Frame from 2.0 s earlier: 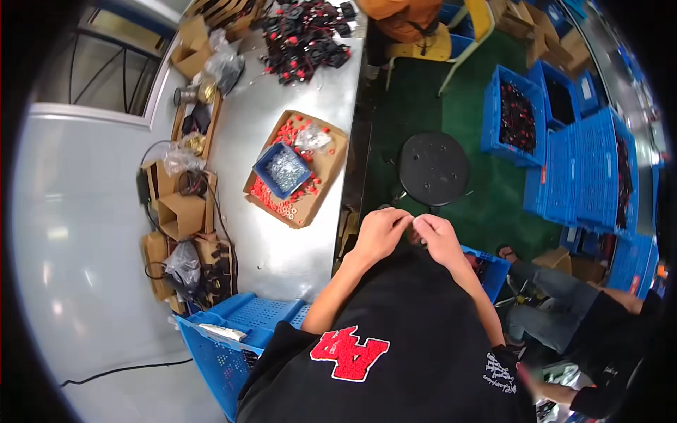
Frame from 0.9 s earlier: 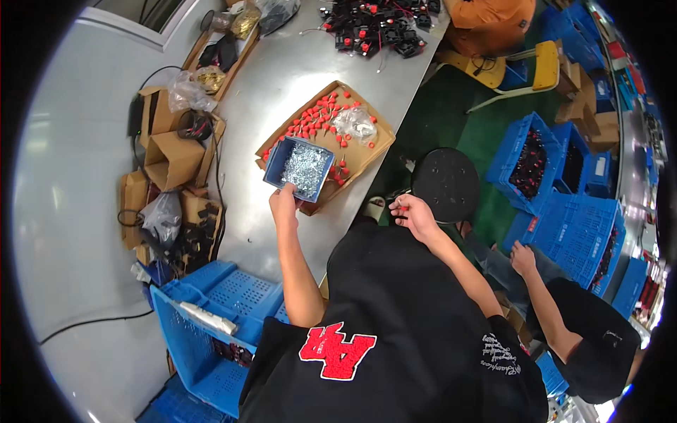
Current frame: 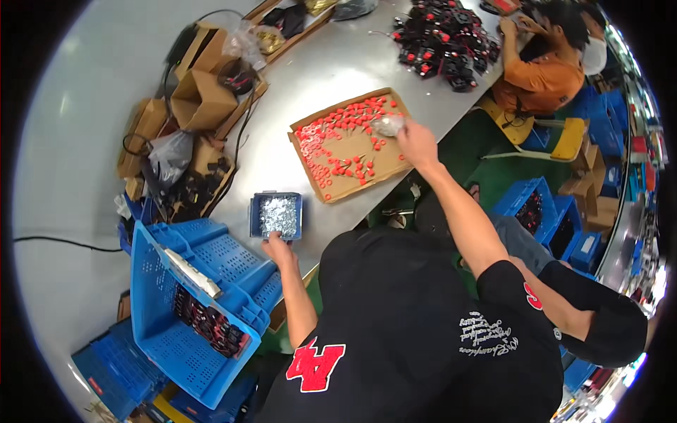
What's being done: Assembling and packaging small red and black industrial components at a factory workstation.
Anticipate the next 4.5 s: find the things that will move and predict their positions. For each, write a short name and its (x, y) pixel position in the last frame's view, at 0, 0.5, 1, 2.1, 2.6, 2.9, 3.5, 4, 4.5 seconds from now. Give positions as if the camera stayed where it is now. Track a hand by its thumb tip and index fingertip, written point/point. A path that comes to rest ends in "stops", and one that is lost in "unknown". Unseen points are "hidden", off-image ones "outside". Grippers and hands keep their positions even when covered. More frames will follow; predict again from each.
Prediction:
small clear plastic bag: (387, 126) (379, 127) (312, 214) (267, 233) stops
left hand: (277, 230)/(272, 231) (293, 213)/(279, 222) (308, 200)/(314, 197) (314, 221)/(337, 224) (280, 224)/(274, 218) (313, 193)/(303, 190) (316, 172)/(300, 173) (332, 177)/(330, 177) (321, 159)/(323, 170)
right hand: (404, 129)/(408, 131) (393, 124)/(397, 124) (334, 218)/(334, 210) (334, 240)/(328, 226) (453, 228)/(452, 222) (466, 239)/(465, 237) (394, 185)/(392, 186) (382, 164)/(386, 168) (386, 165)/(386, 172)

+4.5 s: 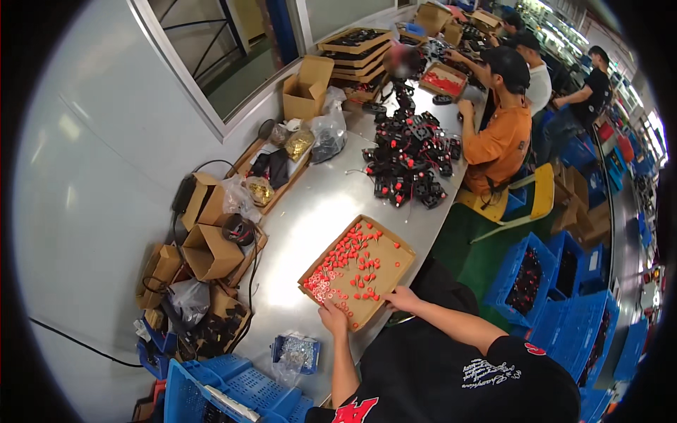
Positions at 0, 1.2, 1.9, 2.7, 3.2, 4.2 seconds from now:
cardboard tray of red parts: (357, 272) (357, 280) (366, 259) stops
large plastic bag of red caps: hidden (409, 35) (409, 35) (409, 35) (409, 35) (390, 41)
left hand: (326, 299)/(329, 306) (340, 313)/(340, 321) (351, 290)/(343, 299) (387, 257)/(362, 264) (390, 234)/(367, 231) (387, 245)/(370, 246)
right hand: (382, 294)/(383, 299) (487, 237)/(487, 240) (390, 263)/(374, 244) (424, 239)/(413, 229) (445, 176)/(450, 158) (395, 42)/(391, 39)

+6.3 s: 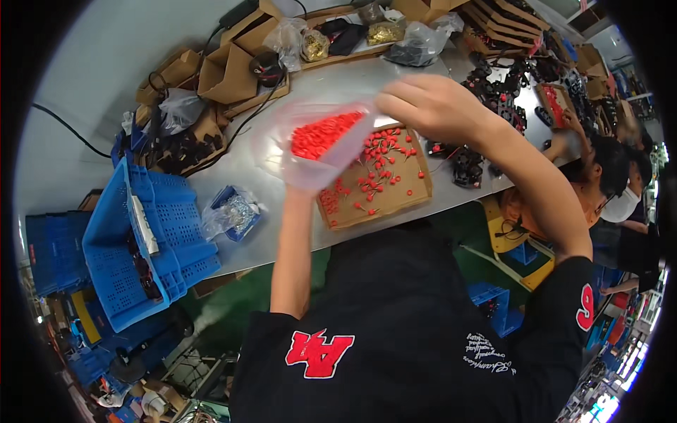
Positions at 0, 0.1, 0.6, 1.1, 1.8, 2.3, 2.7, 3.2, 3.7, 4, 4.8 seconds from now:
large plastic bag of red caps: (315, 140) (276, 135) (281, 120) (274, 134) (272, 143) stops
handful of red-capped screws: hidden hidden hidden hidden hidden hidden (350, 201) (345, 199) (340, 196) (337, 195) (321, 211)
left hand: (296, 138)/(315, 126) (240, 146)/(260, 134) (243, 129)/(253, 135) (230, 156)/(234, 160) (288, 198)/(298, 205) (363, 214)/(361, 206) (353, 192)/(360, 195) (369, 191)/(358, 187) (362, 182)/(356, 182) (343, 182)/(342, 191) (329, 198)/(327, 208)
right hand: (408, 115)/(396, 104) (347, 109)/(340, 103) (340, 128)/(342, 100) (386, 186)/(390, 160) (393, 179)/(392, 164) (415, 181)/(405, 179) (414, 177)/(405, 182) (372, 199)/(377, 196) (407, 193)/(404, 199) (424, 200)/(422, 207) (416, 181)/(419, 182)

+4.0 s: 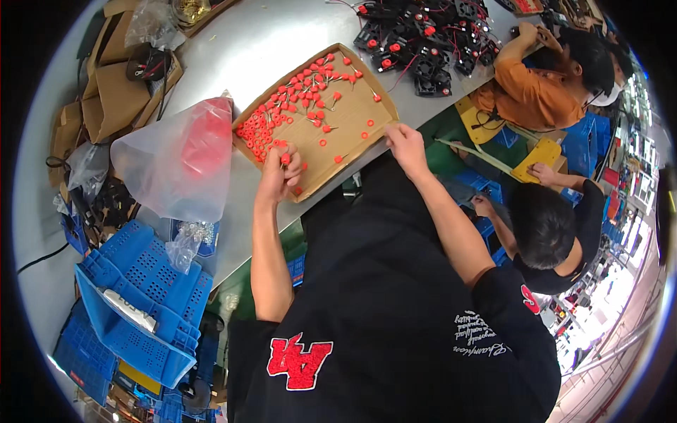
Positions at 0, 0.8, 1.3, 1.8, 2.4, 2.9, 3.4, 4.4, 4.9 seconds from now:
handful of red-capped screws: (286, 162) (275, 195) (292, 206) (289, 196) (303, 230) (265, 206) (239, 188) hidden hidden
handful of red-capped screws: hidden hidden hidden hidden hidden hidden hidden (335, 121) (347, 112)
left hand: (287, 144)/(289, 155) (278, 176)/(281, 187) (295, 193)/(304, 194) (282, 173)/(293, 178) (285, 221)/(294, 201) (257, 207)/(270, 197) (226, 184)/(236, 177) (301, 148)/(295, 144) (299, 119)/(305, 122)
right hand: (389, 127)/(389, 136) (372, 107)/(376, 106) (372, 108)/(376, 105) (336, 146)/(342, 142) (338, 144)/(339, 146) (256, 235)/(254, 227) (258, 188)/(257, 173) (332, 105)/(328, 109) (350, 90)/(340, 103)

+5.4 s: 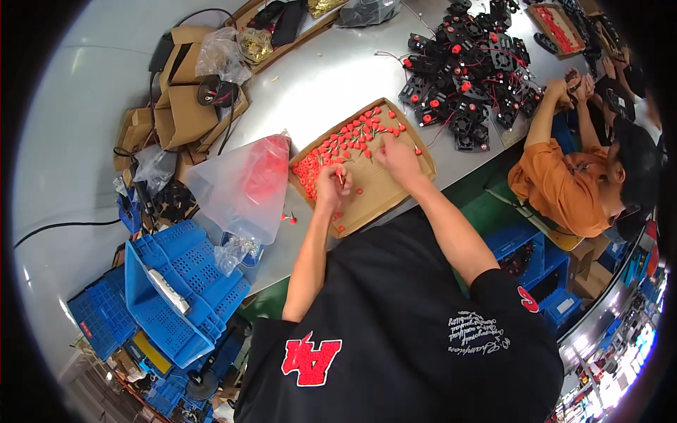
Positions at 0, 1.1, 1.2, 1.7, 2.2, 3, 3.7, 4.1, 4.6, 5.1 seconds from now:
handful of red-capped screws: hidden hidden hidden (396, 161) (391, 156) (382, 150) (296, 183) (256, 201) (294, 222) (294, 222)
left hand: (338, 165)/(346, 171) (334, 171)/(344, 171) (342, 167)/(347, 163) (341, 163)/(339, 156) (335, 172)/(342, 172) (336, 172)/(346, 179) (278, 199)/(276, 194) (264, 217)/(255, 210) (283, 230)/(264, 223) (331, 206)/(328, 202)
right hand: (379, 146)/(389, 143) (357, 148)/(361, 141) (361, 148)/(364, 140) (395, 145)/(384, 143) (352, 154)/(356, 146) (379, 131)/(374, 133) (356, 154)/(355, 146) (271, 212)/(269, 203) (270, 222)/(268, 214) (416, 150)/(422, 142)

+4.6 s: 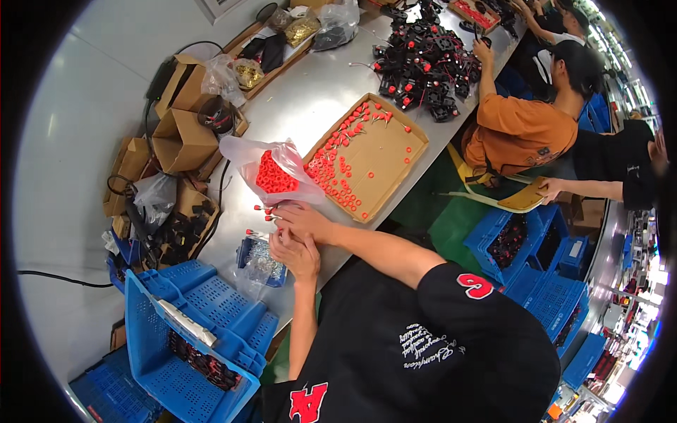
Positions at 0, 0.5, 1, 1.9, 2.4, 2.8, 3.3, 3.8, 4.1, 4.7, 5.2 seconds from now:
left hand: (307, 233)/(286, 228) (350, 194)/(346, 191) (352, 150)/(345, 146) (346, 145)/(334, 146) (368, 153)/(348, 154) (364, 154)/(350, 155) (340, 165)/(342, 163) (354, 162)/(343, 171) (347, 158)/(354, 166) (345, 134)/(338, 143) (349, 138)/(338, 139)
right hand: (291, 229)/(286, 222) (403, 133)/(406, 126) (383, 126)/(385, 122) (369, 123)/(375, 122) (367, 124)/(365, 125) (353, 144)/(355, 132) (376, 122)/(371, 124) (359, 130)/(364, 129) (391, 115)/(386, 119) (374, 121)/(374, 117) (354, 129)/(354, 118)

